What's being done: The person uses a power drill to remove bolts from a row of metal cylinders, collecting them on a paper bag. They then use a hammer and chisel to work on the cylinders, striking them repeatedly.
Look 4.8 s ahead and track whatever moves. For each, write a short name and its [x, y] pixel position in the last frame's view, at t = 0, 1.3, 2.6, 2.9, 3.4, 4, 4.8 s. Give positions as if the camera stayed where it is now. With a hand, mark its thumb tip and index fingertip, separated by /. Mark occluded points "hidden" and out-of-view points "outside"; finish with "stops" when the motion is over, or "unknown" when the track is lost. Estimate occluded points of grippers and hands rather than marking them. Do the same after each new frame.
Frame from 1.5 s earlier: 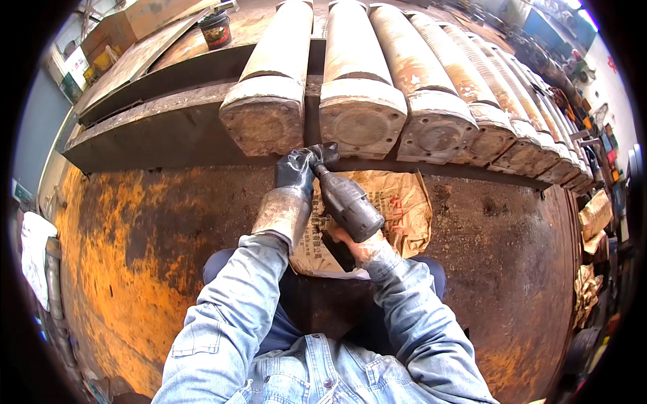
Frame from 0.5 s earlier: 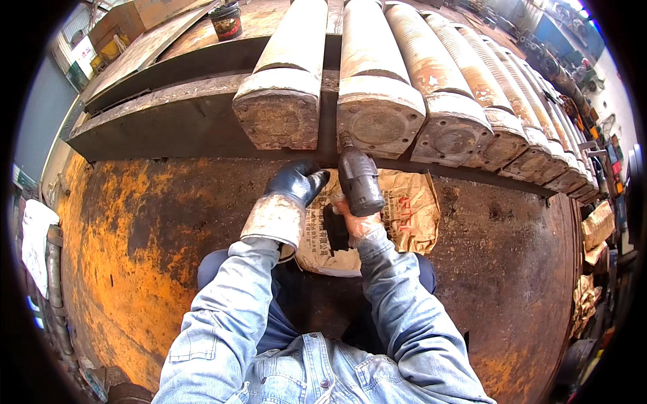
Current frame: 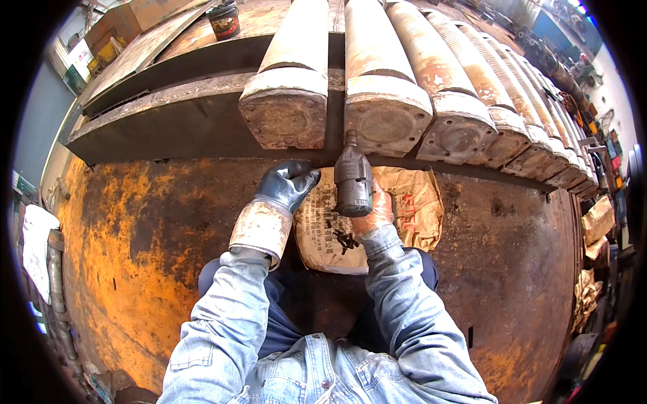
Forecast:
dark cordless impact drill: [353, 180] [399, 214] [375, 161] [365, 161] [375, 162] [373, 164] [411, 238]
left hand: [313, 176]/[310, 170] [375, 146]/[390, 157] [327, 173]/[325, 166] [315, 176]/[316, 169] [313, 180]/[314, 170] [316, 150]/[326, 158] [390, 169]/[406, 178]
right hand: [364, 177]/[356, 174] [379, 234]/[377, 218] [347, 181]/[362, 168] [391, 155]/[375, 153] [391, 156]/[377, 156] [377, 177]/[380, 166] [386, 233]/[383, 200]

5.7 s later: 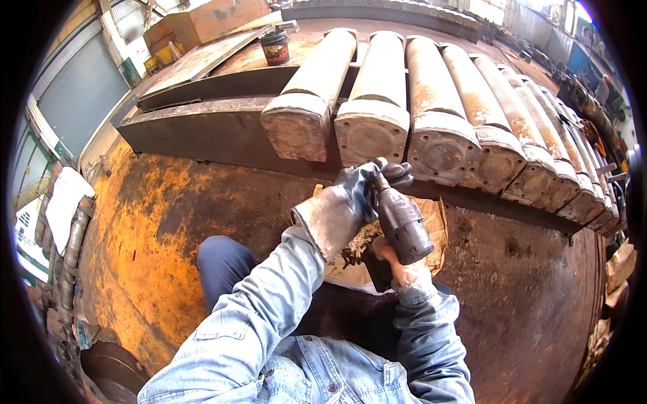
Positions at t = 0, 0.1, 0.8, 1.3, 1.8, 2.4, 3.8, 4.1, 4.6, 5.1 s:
dark cordless impact drill: [401, 223] [403, 223] [400, 222] [402, 222] [434, 222] [444, 232] [408, 211] [401, 208] [376, 214] [353, 223]
flat brown printed paper bag: [368, 240] [368, 240] [368, 240] [368, 240] [368, 240] [375, 242] [317, 228] stops
left hand: [380, 167]/[387, 162] [381, 165]/[388, 162] [372, 161]/[384, 165] [362, 174]/[367, 174] [356, 222]/[348, 205] [314, 236]/[304, 234] [249, 212]/[244, 200] [187, 201]/[183, 199] [231, 337]/[229, 335] [237, 317]/[238, 322]
right hand: [382, 244]/[381, 232] [382, 247]/[381, 235] [381, 250]/[378, 244] [383, 247]/[384, 233] [403, 241]/[409, 220] [410, 245]/[429, 227] [376, 228]/[389, 207] [372, 230]/[377, 208] [355, 237]/[355, 215] [340, 234]/[337, 219]

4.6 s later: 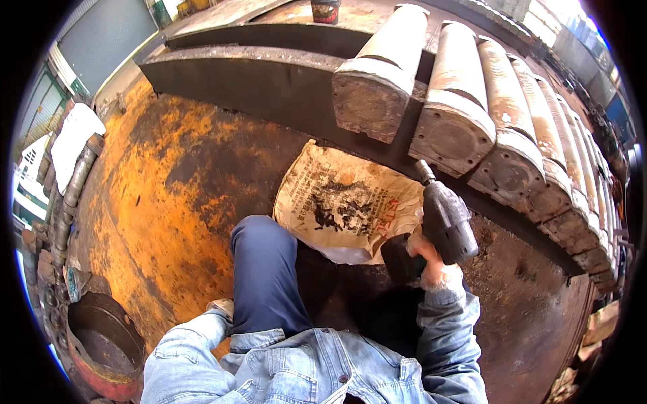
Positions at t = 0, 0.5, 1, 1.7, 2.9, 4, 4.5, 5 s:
dark cordless impact drill: [444, 223] [416, 226] [386, 235] [409, 180] [403, 157] [397, 153] [392, 152] [404, 160]
left hand: [237, 309]/[234, 306] [245, 287]/[245, 291] [240, 233]/[238, 237] [181, 100]/[210, 99] [265, 76]/[304, 85] [327, 96]/[355, 120] [327, 99]/[355, 124] [339, 101]/[362, 122]
right hand: [417, 243]/[421, 219] [397, 233]/[396, 216] [365, 224]/[378, 222] [372, 189]/[381, 183] [409, 111]/[404, 124] [396, 137]/[400, 136] [382, 157]/[392, 150] [383, 163]/[393, 160]

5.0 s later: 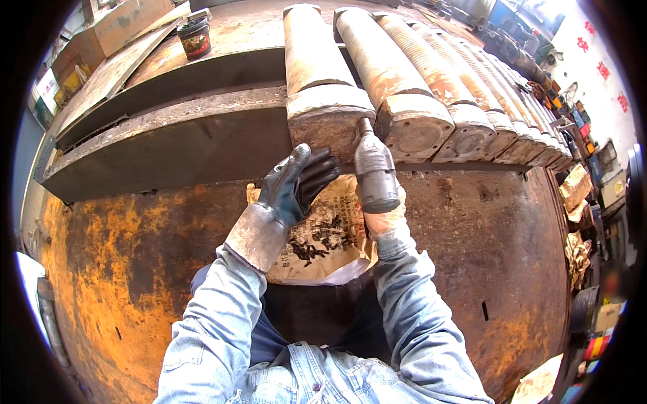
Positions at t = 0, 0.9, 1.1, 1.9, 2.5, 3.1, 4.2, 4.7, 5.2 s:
dark cordless impact drill: [375, 171] [379, 183] [374, 183] [393, 216] [407, 211] [436, 208] [406, 201] [378, 188] [376, 187]
left hand: [299, 145]/[322, 154] [347, 119]/[376, 140] [358, 115]/[384, 133] [374, 147]/[405, 172] [351, 114]/[375, 132] [361, 116]/[370, 120] [322, 192]/[312, 189] [318, 222]/[308, 212] [316, 198]/[316, 192]
right hand: [358, 184]/[363, 175] [356, 200]/[359, 188] [349, 188]/[355, 158] [382, 211]/[381, 187] [381, 233]/[382, 227] [399, 227]/[400, 221] [382, 223]/[384, 219] [353, 209]/[352, 207] [375, 182]/[367, 172]

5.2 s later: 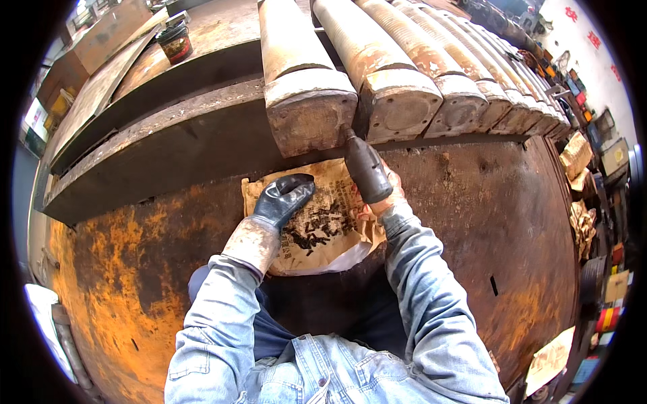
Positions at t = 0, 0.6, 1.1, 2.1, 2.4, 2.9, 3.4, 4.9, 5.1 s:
dark cordless impact drill: [367, 170] [359, 173] [358, 170] [371, 189] [362, 182] [371, 194] [360, 210] [341, 217] [339, 216]
left hand: [307, 187]/[306, 181] [285, 155]/[319, 159] [300, 150]/[322, 158] [325, 129]/[349, 144] [339, 124]/[360, 136] [354, 128]/[374, 142] [330, 151]/[360, 168] [307, 162]/[320, 168] [302, 159]/[310, 165]
right hand: [365, 164]/[356, 155] [347, 159]/[341, 138] [346, 154]/[340, 134] [351, 204]/[359, 164] [348, 189]/[350, 165] [379, 186]/[367, 183] [359, 216]/[361, 200] [330, 235]/[320, 198] [328, 228]/[318, 196]

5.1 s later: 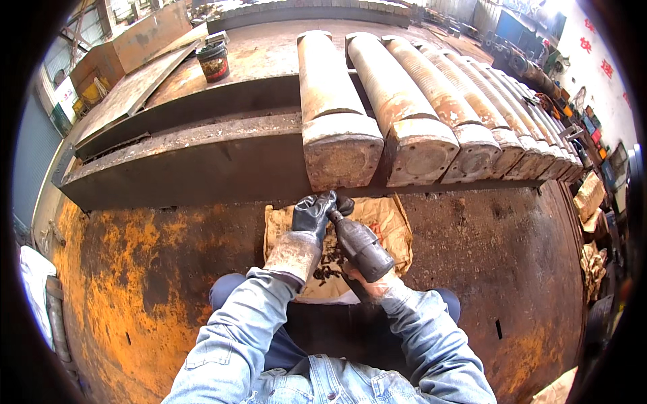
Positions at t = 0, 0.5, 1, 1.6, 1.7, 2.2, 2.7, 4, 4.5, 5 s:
dark cordless impact drill: [361, 247] [360, 244] [375, 220] [370, 220] [370, 220] [354, 221] [353, 220] [353, 221] [349, 224] [366, 224]
left hand: [334, 192]/[340, 199] [327, 192]/[332, 195] [332, 217]/[324, 212] [328, 208]/[322, 201] [327, 206]/[323, 200] [317, 204]/[315, 200] [319, 200]/[319, 199] [323, 199]/[322, 199] [316, 192]/[317, 194] [329, 186]/[333, 194]
right hand: [350, 257]/[345, 227] [349, 258]/[347, 221] [353, 243]/[357, 234] [349, 240]/[347, 242] [349, 238]/[345, 240] [356, 217]/[349, 212] [350, 231]/[358, 221] [355, 237]/[365, 221] [361, 243]/[368, 222] [348, 236]/[352, 216]

